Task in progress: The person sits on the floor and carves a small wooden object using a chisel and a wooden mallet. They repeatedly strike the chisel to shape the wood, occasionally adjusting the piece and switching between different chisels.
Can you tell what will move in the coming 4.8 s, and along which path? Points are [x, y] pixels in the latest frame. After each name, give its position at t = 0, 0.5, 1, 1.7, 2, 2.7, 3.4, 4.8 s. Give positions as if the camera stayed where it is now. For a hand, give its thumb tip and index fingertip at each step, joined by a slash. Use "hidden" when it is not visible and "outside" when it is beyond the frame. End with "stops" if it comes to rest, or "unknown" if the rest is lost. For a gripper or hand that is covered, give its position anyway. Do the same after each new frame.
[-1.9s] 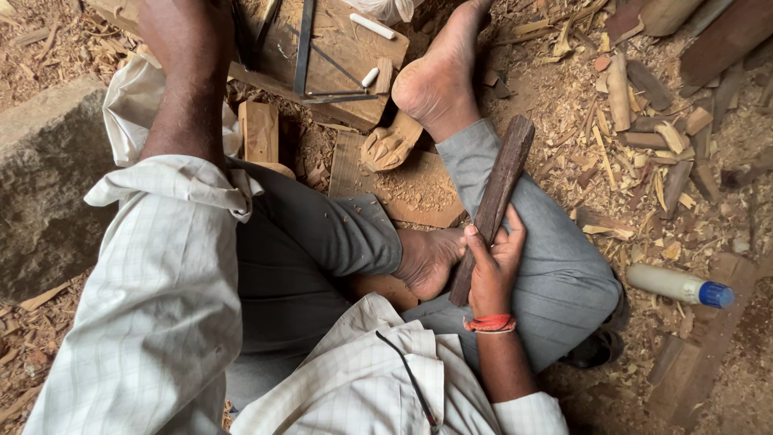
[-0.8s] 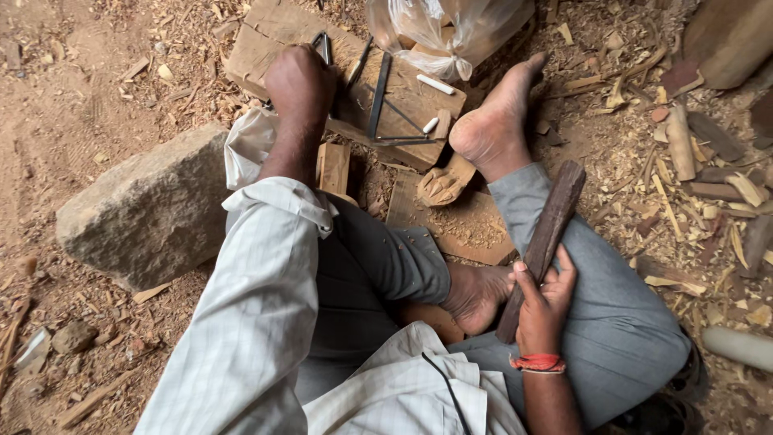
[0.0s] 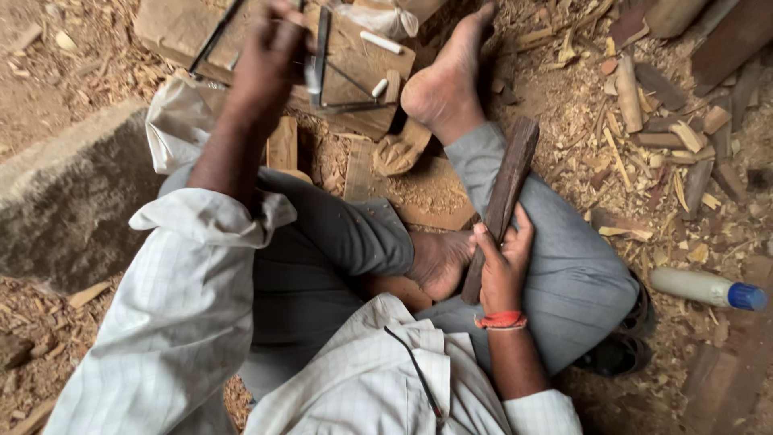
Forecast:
dark wooden mallet stick: [502, 208] [502, 202] [504, 198] [516, 131] [491, 111] [450, 89] [529, 186] [517, 200]
wide shiny-bladed chisel: [304, 51] [384, 101] [404, 93] [405, 104] hidden hidden [400, 97] [289, 54]
left hand: [296, 15]/[299, 20] [400, 109]/[387, 99] [397, 112]/[407, 98] [396, 112]/[403, 111] [402, 118]/[402, 107] [402, 124]/[398, 112] [396, 113]/[396, 97] [247, 20]/[242, 18]
right hand: [476, 227]/[511, 201] [478, 224]/[512, 198] [481, 221]/[515, 195] [482, 154]/[539, 104] [478, 141]/[503, 78] [475, 160]/[501, 91] [511, 217]/[538, 179] [513, 216]/[518, 184]

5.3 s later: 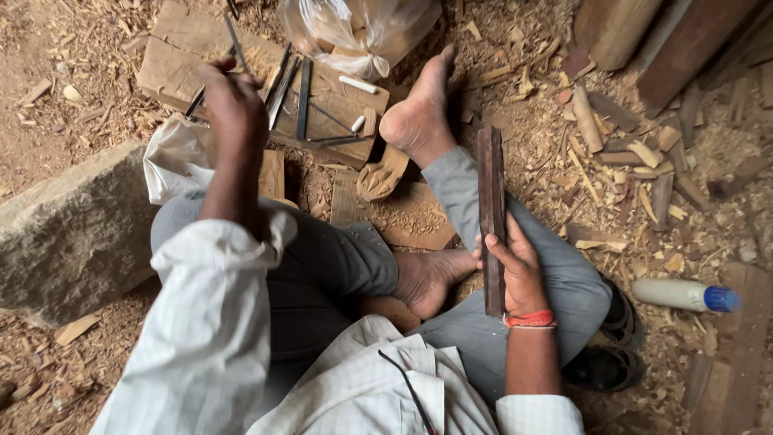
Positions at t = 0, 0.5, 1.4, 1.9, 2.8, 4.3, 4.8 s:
dark wooden mallet stick: [492, 220] [486, 217] [380, 175] [397, 157] [403, 158] [408, 157] [423, 161]
thin dark metal chisel: [238, 51] [332, 190] hidden hidden hidden hidden hidden
left hand: [240, 78]/[233, 66] [339, 179]/[336, 169] [353, 188]/[351, 177] [357, 175]/[357, 173] [358, 180]/[351, 174] [361, 172]/[360, 171] [368, 178]/[368, 173]
right hand: [488, 239]/[494, 204] [477, 239]/[491, 202] [392, 181]/[354, 163] [391, 163]/[359, 150] [402, 157]/[370, 155] [424, 171]/[395, 147] [438, 178]/[419, 143]

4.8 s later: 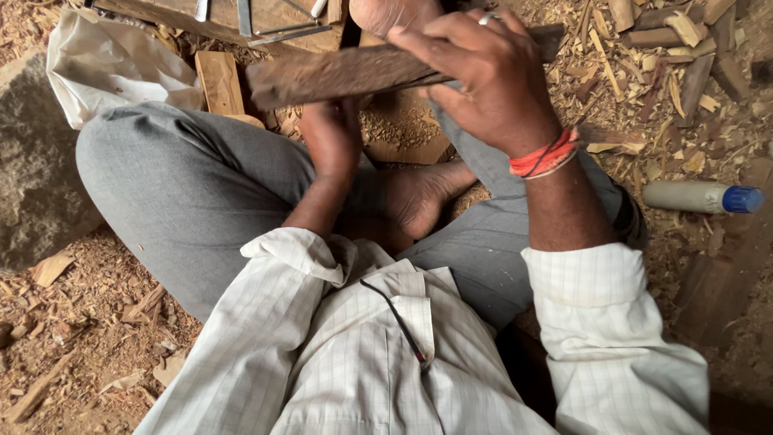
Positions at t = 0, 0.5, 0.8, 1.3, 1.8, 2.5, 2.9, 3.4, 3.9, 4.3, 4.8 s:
dark wooden mallet stick: [405, 65] [524, 78] [379, 163] [390, 166] [384, 173] [379, 175] [384, 169] [384, 165] [360, 182] [382, 167] [374, 161]
thin dark metal chisel: hidden [324, 115] [335, 107] [322, 124] [326, 128] [322, 127] [327, 122] [328, 119] [324, 118] [330, 120] [346, 114]
left hand: [344, 100]/[343, 94] [332, 103]/[334, 98] [330, 109]/[330, 102] [335, 113]/[336, 105] [341, 115]/[347, 107] [337, 116]/[344, 109] [341, 114]/[347, 107] [341, 112]/[345, 102] [336, 109]/[344, 104] [344, 112]/[350, 105] [359, 112]/[365, 100]
right hand: [425, 88]/[399, 39] [496, 103]/[514, 65] [413, 182]/[420, 141] [402, 199]/[370, 148] [410, 193]/[373, 152] [403, 194]/[371, 159] [405, 193]/[367, 152] [396, 184]/[371, 142] [375, 215]/[368, 164] [402, 192]/[369, 148] [396, 191]/[376, 146]

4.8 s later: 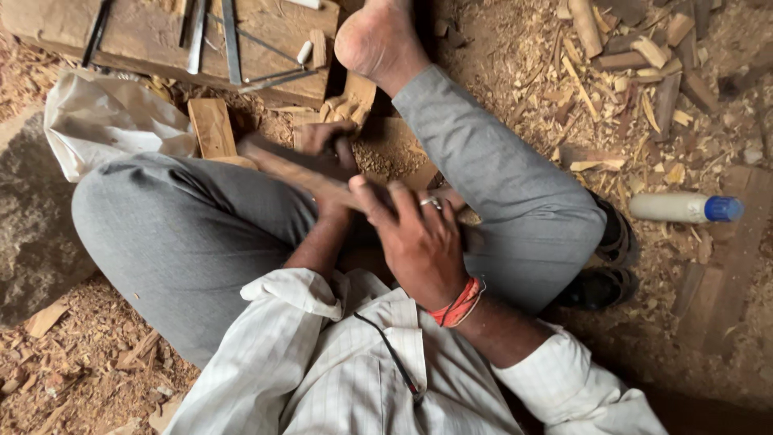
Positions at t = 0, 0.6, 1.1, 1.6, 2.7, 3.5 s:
dark wooden mallet stick: [356, 190] [393, 187] [540, 163] [519, 156] [510, 167] [512, 165]
thin dark metal chisel: [332, 140] [317, 104] [304, 73] [329, 56] [155, 14] [175, 16]
left hand: [345, 138]/[350, 125] [388, 151]/[387, 143] [312, 77]/[291, 46] [344, 72]/[340, 57] [179, 23]/[191, 28] [237, 29]/[239, 35]
right hand: [380, 217]/[356, 176] [417, 233]/[410, 203] [531, 180]/[525, 175] [504, 180]/[507, 168] [492, 184]/[501, 163] [490, 184]/[504, 162]

